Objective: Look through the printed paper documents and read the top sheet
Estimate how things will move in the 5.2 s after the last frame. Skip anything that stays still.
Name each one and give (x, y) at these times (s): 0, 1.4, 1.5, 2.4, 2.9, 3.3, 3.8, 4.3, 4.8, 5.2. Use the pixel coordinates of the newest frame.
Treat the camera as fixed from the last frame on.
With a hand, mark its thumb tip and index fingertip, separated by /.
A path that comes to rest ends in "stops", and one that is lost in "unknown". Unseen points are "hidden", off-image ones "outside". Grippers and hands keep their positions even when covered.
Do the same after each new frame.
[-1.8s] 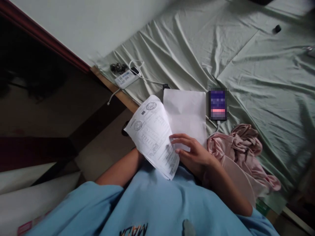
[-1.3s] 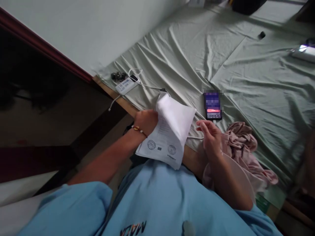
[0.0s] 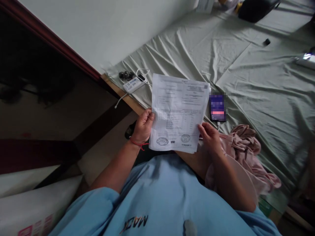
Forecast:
stack of printed documents with stamps: (178, 114) (177, 116) (177, 116) (171, 133) (179, 126) (180, 131) (182, 139) (185, 136) (192, 131) (193, 131)
left hand: (154, 114)/(155, 117) (154, 114)/(154, 118) (153, 114)/(153, 119) (155, 124)/(151, 128) (157, 121)/(154, 123) (162, 124)/(160, 126) (163, 132)/(162, 134) (165, 129)/(165, 131) (158, 111)/(165, 106) (163, 108)/(173, 102)
right hand: (198, 126)/(195, 128) (197, 128)/(199, 134) (198, 128)/(199, 135) (191, 145)/(197, 150) (202, 124)/(196, 123) (196, 125)/(194, 130) (195, 131)/(195, 133) (198, 130)/(198, 131) (203, 124)/(205, 127) (204, 123)/(206, 126)

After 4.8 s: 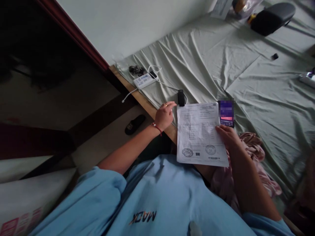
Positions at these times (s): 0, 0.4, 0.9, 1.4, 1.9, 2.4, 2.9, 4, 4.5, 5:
stack of printed documents with stamps: (200, 134) (201, 134) (201, 135) (204, 139) (197, 131) (193, 130) stops
left hand: (170, 110)/(177, 106) (174, 108)/(185, 103) (176, 108)/(183, 102) (183, 114)/(187, 118) (180, 112)/(185, 116) (173, 112)/(173, 118) stops
right hand: (213, 128)/(214, 131) (214, 127)/(214, 130) (216, 129)/(213, 131) (223, 139)/(217, 137) (216, 128)/(214, 131) (211, 128)/(210, 130) (214, 127)/(211, 130) (213, 127)/(211, 129) (213, 127)/(211, 131) (214, 129)/(213, 134)

